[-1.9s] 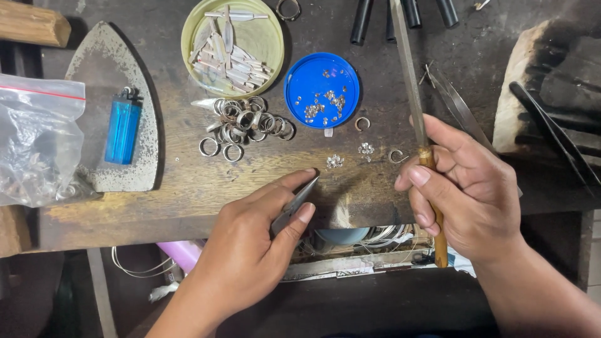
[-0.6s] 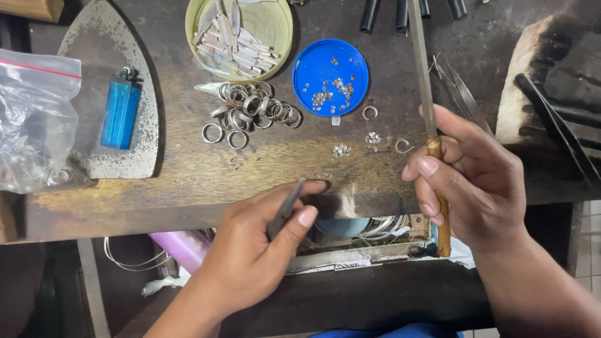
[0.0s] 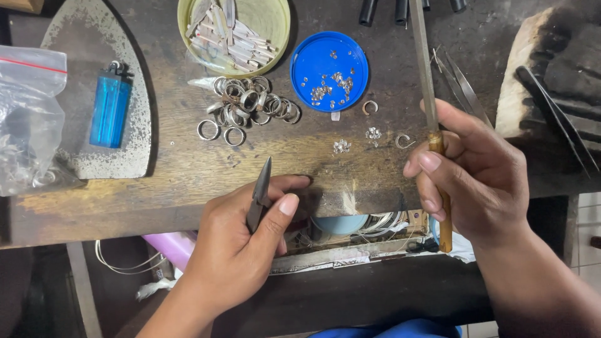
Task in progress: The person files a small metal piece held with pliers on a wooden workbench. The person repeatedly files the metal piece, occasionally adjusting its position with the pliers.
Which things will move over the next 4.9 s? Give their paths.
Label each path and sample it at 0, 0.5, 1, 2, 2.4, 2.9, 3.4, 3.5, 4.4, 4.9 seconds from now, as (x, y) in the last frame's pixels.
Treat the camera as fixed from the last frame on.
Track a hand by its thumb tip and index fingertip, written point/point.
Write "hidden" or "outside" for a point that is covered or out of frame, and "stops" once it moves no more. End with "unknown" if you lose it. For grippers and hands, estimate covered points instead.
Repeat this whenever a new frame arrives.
metal file with wooden handle: (430, 108) (391, 117) (306, 153) (347, 193) (319, 228) (364, 174) (360, 174) (365, 169) (400, 177) (399, 176)
dark needle-nose pliers: (256, 208) (249, 206) (179, 207) (284, 226) (286, 232) (285, 227) (290, 234) (292, 234) (329, 255) (328, 252)
tiny metal piece: hidden hidden hidden hidden hidden (340, 236) (342, 234) (345, 237) (372, 224) (370, 224)
left hand: (290, 200)/(304, 191) (284, 199)/(300, 197) (222, 191)/(233, 210) (329, 233)/(337, 232) (334, 237)/(335, 253) (333, 235)/(335, 248) (335, 233)/(338, 238) (337, 237)/(339, 240) (340, 260)/(330, 246) (335, 256)/(324, 248)
right hand: (428, 161)/(437, 104) (385, 176)/(398, 121) (323, 186)/(308, 141) (357, 229)/(383, 191) (353, 240)/(373, 227) (355, 245)/(384, 178) (352, 236)/(381, 179) (352, 243)/(385, 170) (388, 236)/(381, 156) (383, 232)/(378, 162)

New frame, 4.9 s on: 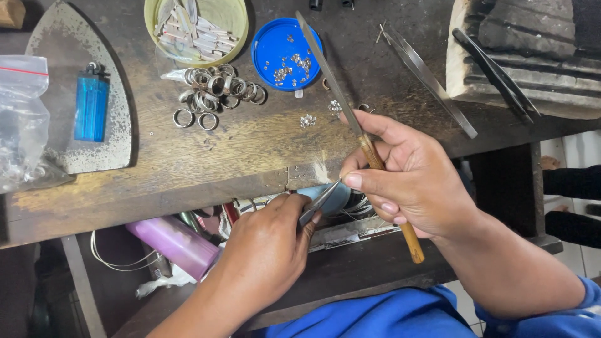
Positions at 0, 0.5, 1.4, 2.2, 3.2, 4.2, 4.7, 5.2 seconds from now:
metal file with wooden handle: (356, 128) (355, 127) (356, 114) (354, 112) (352, 113) (360, 96) (379, 130) (358, 229)
tiny metal piece: (340, 180) (339, 180) (340, 172) (343, 181) (344, 181) (333, 179) (325, 184) (324, 185)
left hand: (314, 217)/(304, 212) (307, 221)/(297, 214) (322, 210)/(302, 232) (328, 218)/(308, 235) (327, 219)/(309, 233) (326, 215)/(299, 237) (322, 214)/(307, 237) (323, 213)/(313, 237)
right hand: (347, 180)/(338, 120) (345, 178)/(338, 119) (349, 185)/(347, 115) (348, 185)/(349, 118) (349, 185)/(348, 119) (360, 161)/(361, 102) (409, 185)/(390, 133) (376, 253)/(359, 221)

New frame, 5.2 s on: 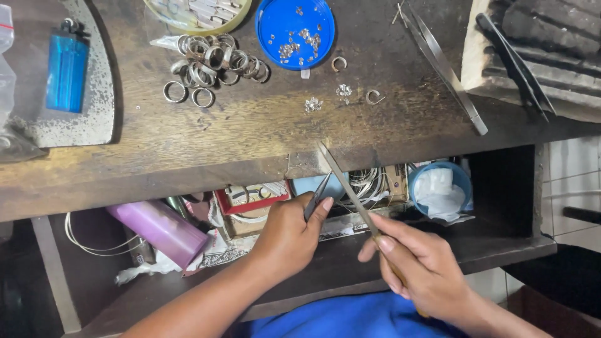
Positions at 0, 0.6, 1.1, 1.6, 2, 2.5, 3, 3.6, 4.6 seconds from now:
metal file with wooden handle: (367, 220) (350, 197) (358, 196) (372, 213) (373, 215) (371, 216) (371, 215) (361, 204) (341, 173)
dark needle-nose pliers: (311, 207) (309, 205) (309, 203) (309, 204) (310, 203) (310, 203) (311, 201) (309, 204) (310, 232)
tiny metal piece: (332, 172) (331, 170) (333, 169) (334, 170) (335, 169) (335, 170) (336, 168) (335, 170) (353, 215)
left hand: (329, 201)/(316, 226) (324, 201)/(318, 219) (324, 200)/(311, 223) (323, 202)/(313, 226) (322, 200)/(321, 217) (322, 202)/(317, 221) (323, 200)/(319, 219) (323, 200)/(313, 224) (331, 238)/(317, 244)
right hand: (385, 245)/(369, 212) (366, 224)/(354, 191) (375, 218)/(358, 186) (386, 229)/(370, 199) (392, 237)/(375, 208) (386, 237)/(371, 207) (387, 240)/(371, 209) (378, 227)/(362, 199) (352, 219)/(348, 177)

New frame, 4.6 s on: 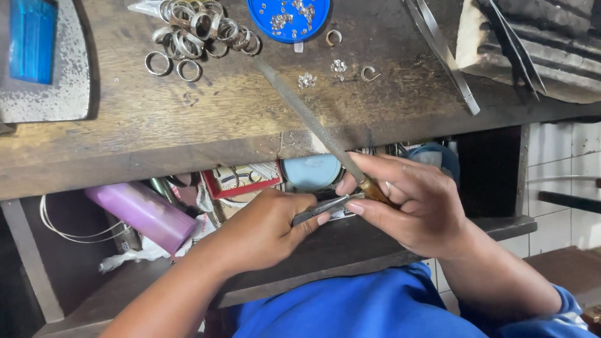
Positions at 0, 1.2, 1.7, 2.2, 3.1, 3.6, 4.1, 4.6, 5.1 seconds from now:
metal file with wooden handle: (339, 153) (375, 185) (360, 185) (360, 186) (344, 151) (346, 147) (354, 144) (378, 196) (359, 195)
dark needle-nose pliers: (306, 215) (296, 185) (299, 184) (299, 184) (298, 183) (308, 211) (310, 213) (300, 188) (302, 187)
tiny metal piece: (350, 196) (327, 155) (329, 155) (329, 154) (327, 154) (349, 188) (352, 189) (326, 156) (327, 153)
left hand: (327, 220)/(313, 227) (310, 182)/(296, 201) (313, 182)/(303, 197) (314, 183)/(302, 200) (315, 182)/(294, 206) (337, 218)/(312, 230) (338, 220)/(312, 232) (316, 184)/(297, 207) (321, 184)/(308, 202)
right hand: (349, 200)/(346, 157) (393, 210)/(378, 178) (380, 207)/(362, 180) (378, 207)/(361, 179) (367, 178)/(351, 150) (355, 191)/(358, 146) (359, 192)/(364, 142) (392, 217)/(378, 185) (374, 214)/(358, 183)

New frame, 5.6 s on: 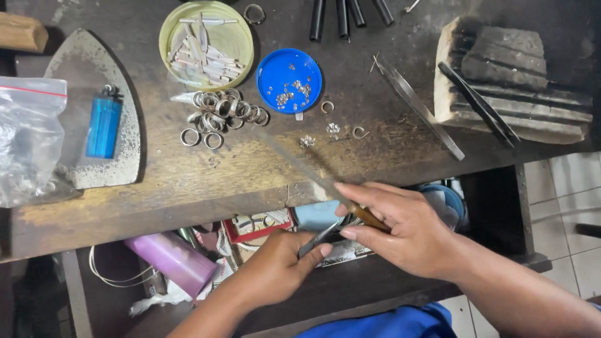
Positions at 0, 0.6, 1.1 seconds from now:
metal file with wooden handle: (329, 188) (373, 89) (376, 91)
dark needle-nose pliers: (308, 247) (286, 252) (195, 156)
left hand: (329, 248)/(309, 266) (313, 248)/(313, 258) (231, 154)/(232, 178)
right hand: (346, 231)/(338, 185) (378, 139)/(373, 83) (376, 132)/(369, 89)

